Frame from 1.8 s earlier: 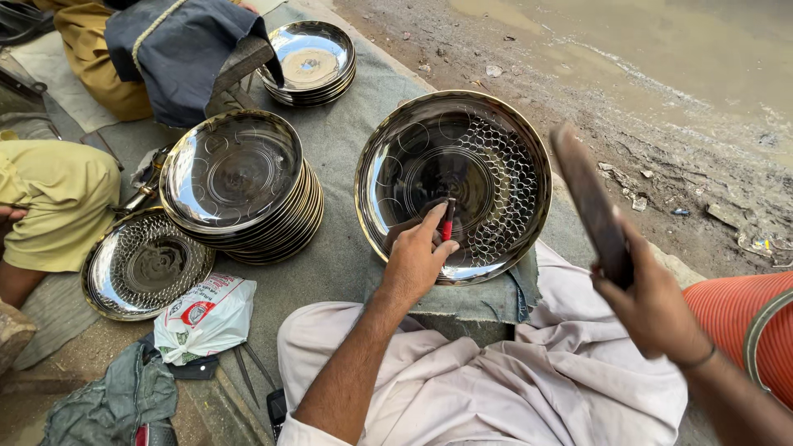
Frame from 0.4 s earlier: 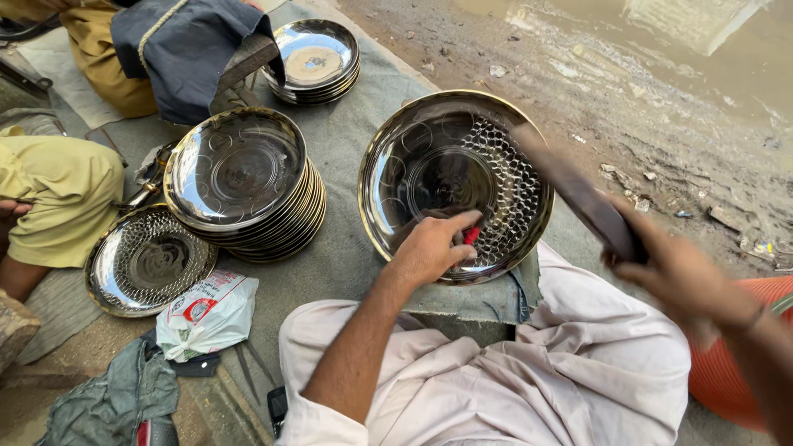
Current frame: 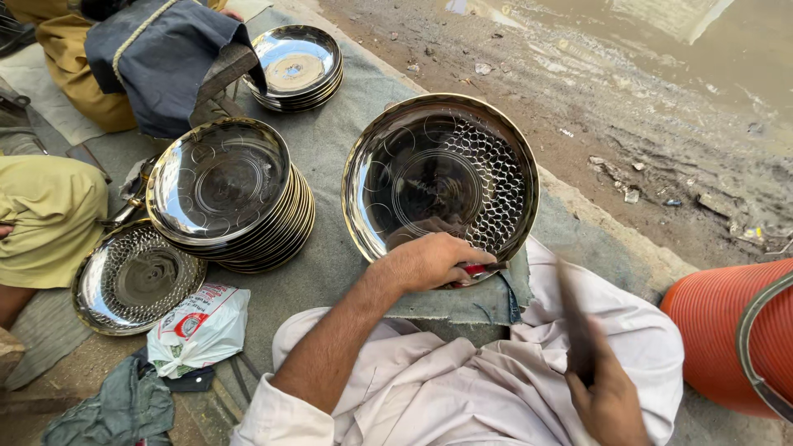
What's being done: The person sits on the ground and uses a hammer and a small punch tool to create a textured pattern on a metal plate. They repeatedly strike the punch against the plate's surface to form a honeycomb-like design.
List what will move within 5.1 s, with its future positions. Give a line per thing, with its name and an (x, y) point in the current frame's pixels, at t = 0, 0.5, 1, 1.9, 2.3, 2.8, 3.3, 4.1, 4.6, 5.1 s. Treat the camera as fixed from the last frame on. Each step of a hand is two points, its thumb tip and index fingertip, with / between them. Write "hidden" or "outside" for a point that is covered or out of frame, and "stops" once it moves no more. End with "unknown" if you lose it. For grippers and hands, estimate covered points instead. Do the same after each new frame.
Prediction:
dark wooden mallet stick: (576, 332) (544, 155) (481, 153) (589, 242) (528, 172) (503, 162) (538, 157) (593, 292) (584, 204) (532, 170)
red-handled metal punch: (481, 269) (430, 228) (416, 240) (475, 242) (434, 230) (421, 243) (424, 242) (488, 255) (448, 228) (438, 232)
left hand: (466, 286)/(491, 260) (445, 246)/(425, 211) (436, 248)/(405, 228) (477, 263)/(483, 222) (451, 246)/(427, 213) (441, 249)/(414, 239) (447, 245)/(421, 237) (485, 276)/(501, 243) (462, 247)/(440, 209) (456, 244)/(431, 222)
right hand: (565, 369)/(603, 313) (564, 233)/(560, 167) (510, 167)/(430, 134) (620, 285)/(594, 207) (580, 223)/(542, 158) (514, 167)/(458, 153) (508, 163)/(450, 159) (598, 345)/(621, 281) (599, 272)/(612, 200) (547, 175)/(473, 157)

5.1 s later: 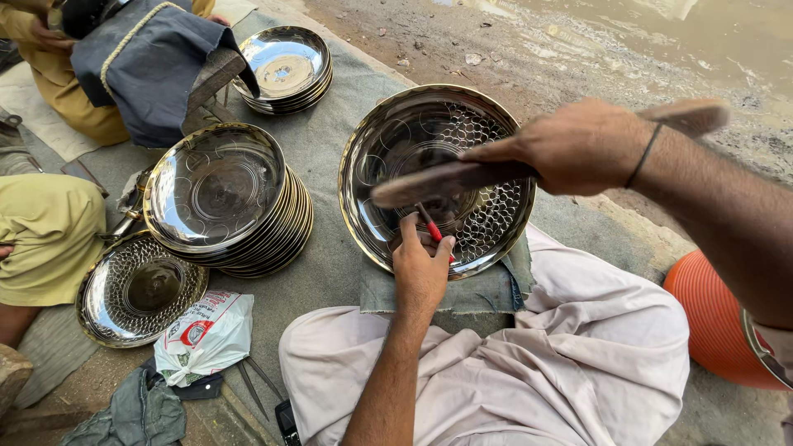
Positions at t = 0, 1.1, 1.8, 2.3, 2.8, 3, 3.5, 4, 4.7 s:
dark wooden mallet stick: (520, 161) (568, 293) (579, 323) (598, 305) (589, 258) (561, 241) (503, 158) (572, 250) (583, 270)
red-handled metal punch: (431, 228) (487, 244) (485, 239) (486, 252) (448, 212) (439, 224) (438, 216) (480, 230) (482, 238)
left hand: (450, 239)/(424, 218) (482, 263)/(498, 231) (475, 257)/(490, 227) (476, 267)/(496, 241) (459, 231)/(453, 198) (455, 236)/(435, 210) (454, 231)/(433, 206) (482, 250)/(490, 209) (475, 251)/(493, 224)
right hand: (536, 165)/(461, 151) (584, 343)/(609, 279) (564, 372)/(599, 319) (575, 360)/(607, 309) (576, 320)/(609, 255) (584, 249)/(544, 204) (537, 171)/(488, 142) (595, 296)/(599, 222) (588, 332)/(606, 272)

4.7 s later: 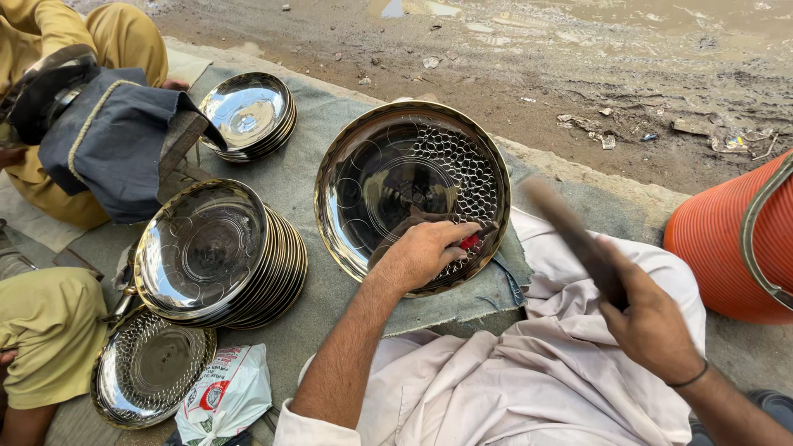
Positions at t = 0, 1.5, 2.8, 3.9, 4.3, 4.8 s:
dark wooden mallet stick: (580, 248) (559, 219) (532, 176) (562, 226) (602, 262) (577, 175)
red-handled metal punch: (471, 242) (458, 228) (425, 223) (461, 226) (460, 225) (444, 219)
left hand: (467, 256)/(478, 225) (460, 245)/(457, 213) (437, 235)/(418, 211) (461, 241)/(468, 206) (460, 241)/(466, 205) (446, 234)/(443, 201)
right hand: (600, 308)/(602, 245) (597, 254)/(568, 182) (578, 210)/(532, 162) (599, 276)/(583, 208) (597, 306)/(614, 248) (589, 242)/(592, 170)

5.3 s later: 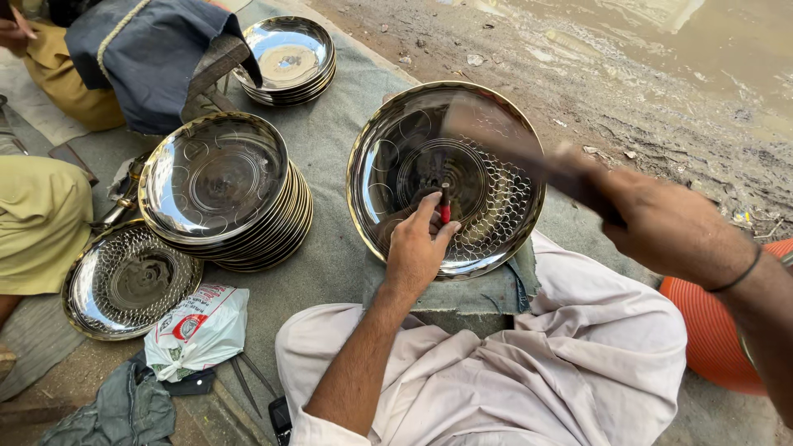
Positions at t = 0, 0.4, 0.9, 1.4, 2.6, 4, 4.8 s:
dark wooden mallet stick: (558, 173) (544, 182) (570, 198) (564, 294) (541, 175) (562, 196) (539, 179)
red-handled metal punch: (445, 208) (447, 199) (459, 204) (486, 237) (439, 207) stops
left hand: (456, 226)/(442, 197) (460, 215)/(447, 177) (466, 217)/(463, 179) (475, 250)/(508, 230) (451, 217)/(438, 190) (453, 221)/(451, 179) (446, 226)/(441, 183)
right hand: (592, 216)/(565, 143) (598, 224)/(561, 163) (612, 239)/(586, 174) (569, 346)/(598, 291) (594, 198)/(558, 146) (583, 260)/(578, 184) (572, 252)/(561, 171)

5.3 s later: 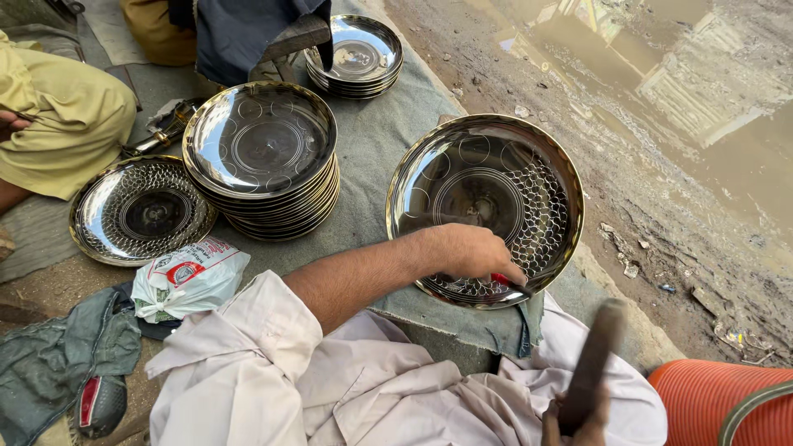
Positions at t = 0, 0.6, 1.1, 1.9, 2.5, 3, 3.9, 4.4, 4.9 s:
dark wooden mallet stick: (591, 369) (619, 348) (580, 261) (581, 207) (622, 250) (650, 357) (621, 271) (609, 309) (647, 298)
red-handled metal punch: (506, 280) (509, 247) (497, 228) (429, 208) (496, 222) (538, 247) (525, 236) (545, 254) (535, 243)
shiny metal plate with partial honeycomb pattern: (484, 211) (484, 211) (484, 211) (488, 200) (516, 201) (556, 196) stops
left hand: (486, 282)/(523, 285) (497, 262)/(537, 242) (493, 246)/(511, 215) (448, 220)/(432, 198) (503, 240)/(505, 199) (518, 258)/(561, 243) (516, 251)/(552, 224) (540, 271)/(566, 235) (536, 260)/(550, 222)
right hand: (547, 407)/(583, 367) (569, 368)/(615, 336) (605, 316)/(629, 256) (558, 266)/(605, 212) (590, 298)/(624, 254) (602, 379)/(622, 359) (596, 324)/(640, 277) (581, 350)/(619, 313) (641, 355)/(670, 282)

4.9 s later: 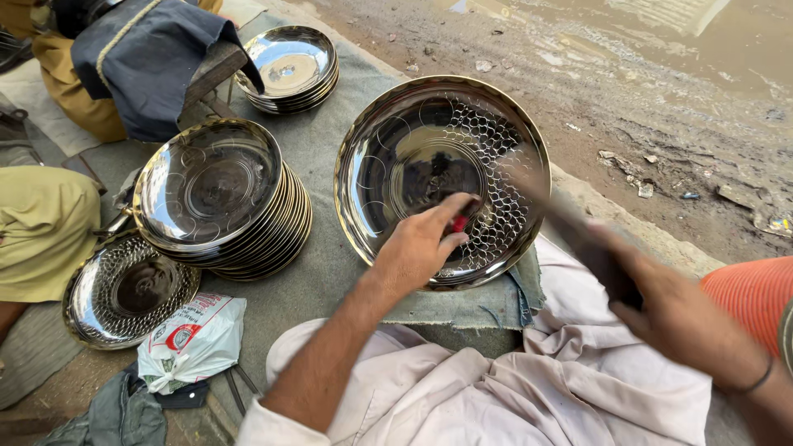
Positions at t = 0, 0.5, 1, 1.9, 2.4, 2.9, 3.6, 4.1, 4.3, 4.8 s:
dark wooden mallet stick: (585, 242) (530, 170) (590, 308) (469, 157) (469, 166) (547, 164) (589, 325) (638, 319) (611, 291) (548, 157)
red-handled metal punch: (462, 221) (416, 219) (491, 254) (406, 230) (406, 227) (444, 210) (483, 248) (488, 236) (483, 231) (427, 203)
left hand: (469, 237)/(470, 194) (436, 227)/(405, 201) (473, 259)/(510, 242) (426, 238)/(401, 220) (429, 231)/(401, 217) (458, 230)/(439, 190) (479, 263)/(510, 238) (470, 249)/(506, 225) (477, 244)/(507, 217) (442, 217)/(421, 177)
right hand: (601, 299)/(595, 220) (590, 172)/(500, 156) (614, 375)/(620, 301) (490, 183)/(435, 135) (480, 182)/(428, 135) (611, 212)/(555, 141) (577, 389)/(613, 330) (590, 364)/(651, 317) (581, 348)/(630, 293) (601, 223)/(562, 132)

